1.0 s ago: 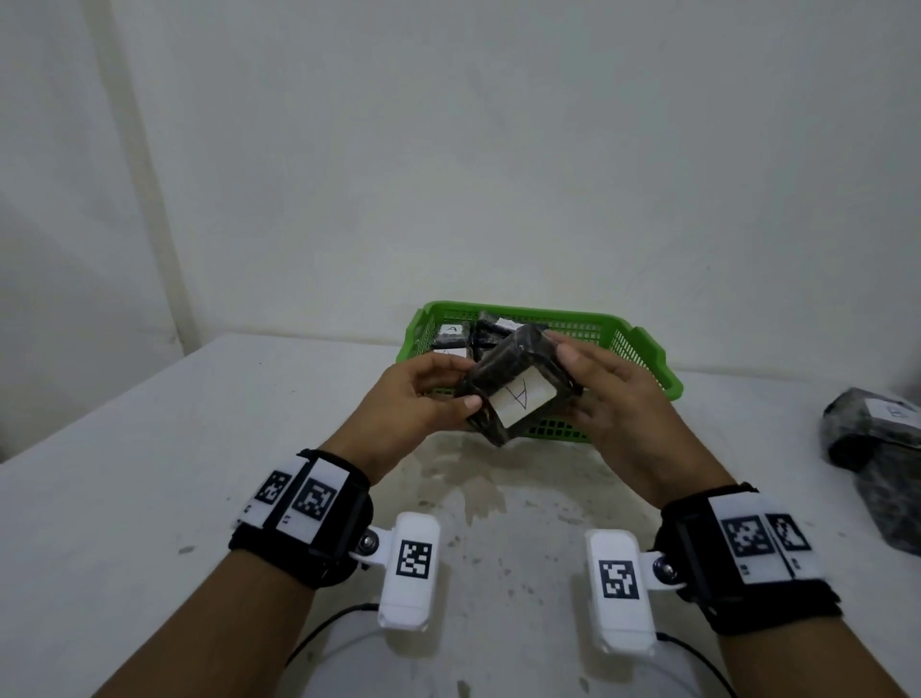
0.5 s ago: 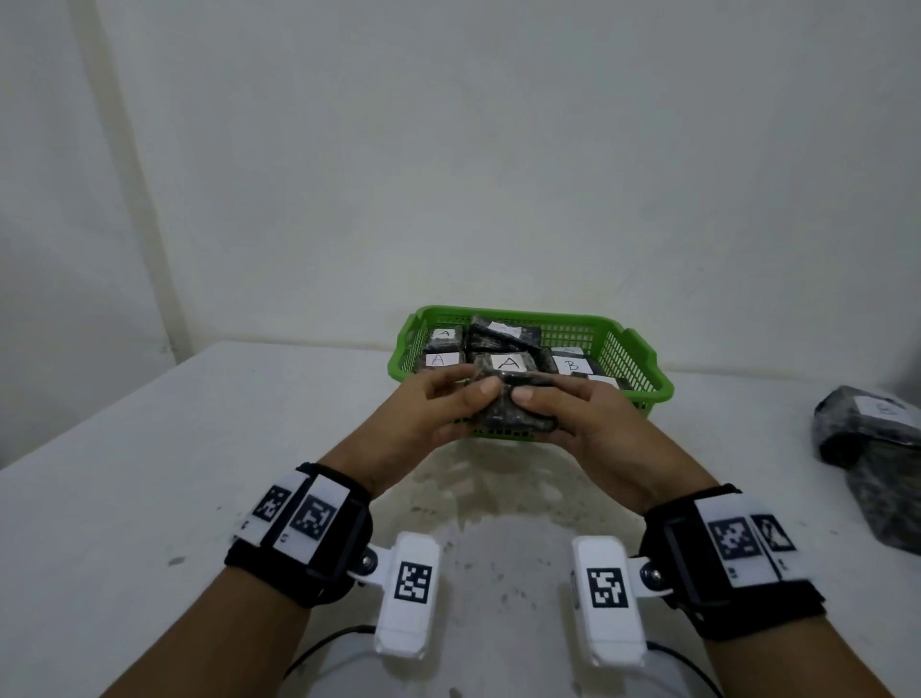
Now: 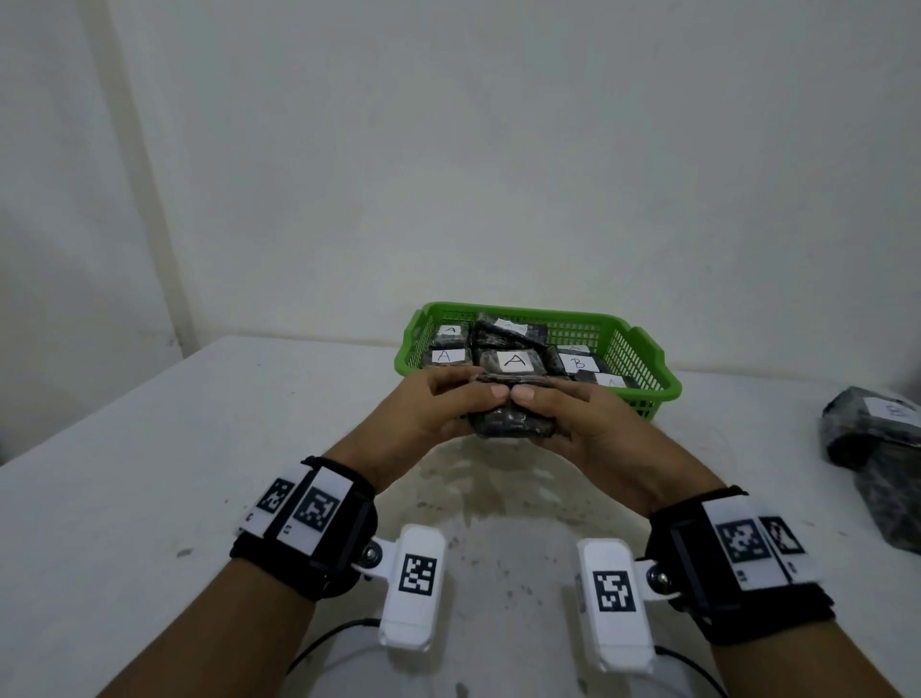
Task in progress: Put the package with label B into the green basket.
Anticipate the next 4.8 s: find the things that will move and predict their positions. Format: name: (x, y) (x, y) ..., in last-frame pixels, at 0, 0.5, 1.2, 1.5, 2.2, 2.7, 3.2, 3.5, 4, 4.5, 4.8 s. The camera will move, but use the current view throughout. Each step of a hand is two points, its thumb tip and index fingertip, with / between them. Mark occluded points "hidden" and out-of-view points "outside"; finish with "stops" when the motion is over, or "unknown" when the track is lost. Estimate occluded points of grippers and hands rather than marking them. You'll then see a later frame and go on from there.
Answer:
black wrapped package with label A: (512, 406) (511, 402) (505, 403) (507, 394) (513, 385) (517, 392) (509, 386) (514, 384) (506, 367) (518, 390) (514, 381)
left hand: (499, 388)/(515, 380) (499, 398)/(515, 378) (496, 387)/(480, 348) (493, 418)/(489, 361) (506, 395)/(485, 346) (510, 404)/(483, 344) (498, 404)/(481, 340) (504, 406)/(481, 343) (516, 402)/(466, 332) (482, 379)/(472, 368) (477, 371)/(464, 360)
right hand: (514, 395)/(498, 386) (513, 409)/(506, 385) (525, 406)/(524, 387) (526, 372)/(507, 386) (519, 402)/(528, 352) (513, 414)/(530, 347) (507, 422)/(522, 346) (517, 409)/(527, 345) (528, 372)/(509, 380) (545, 366)/(542, 373) (537, 367)/(545, 371)

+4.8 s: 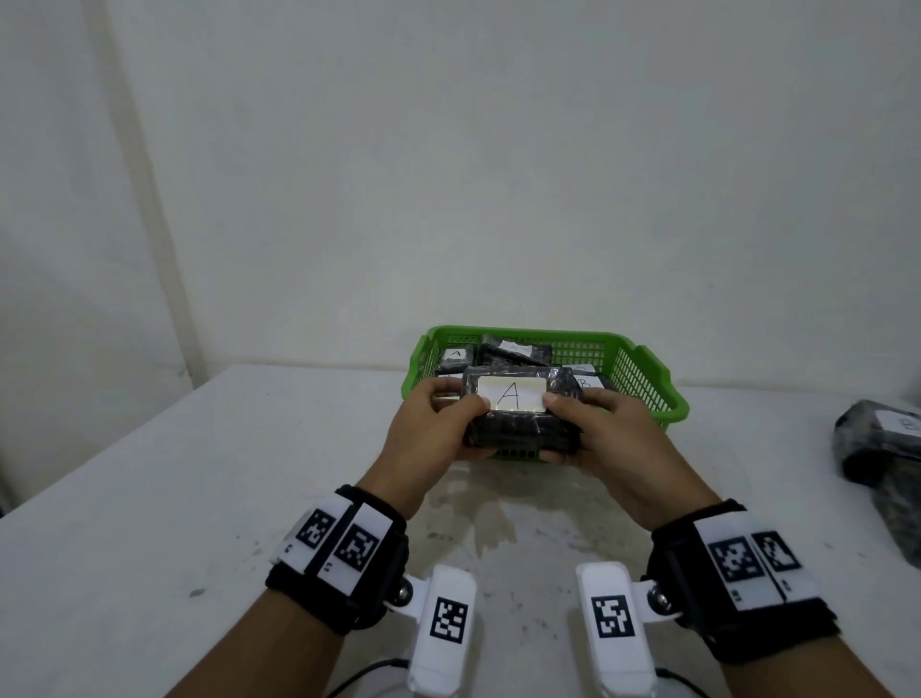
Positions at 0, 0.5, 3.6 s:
black wrapped package with label A: (521, 407) (515, 336) (585, 349)
left hand: (484, 399)/(471, 387) (487, 324)/(479, 327) (551, 316)/(544, 312)
right hand: (544, 393)/(552, 395) (534, 329)/(539, 342) (601, 327)/(609, 313)

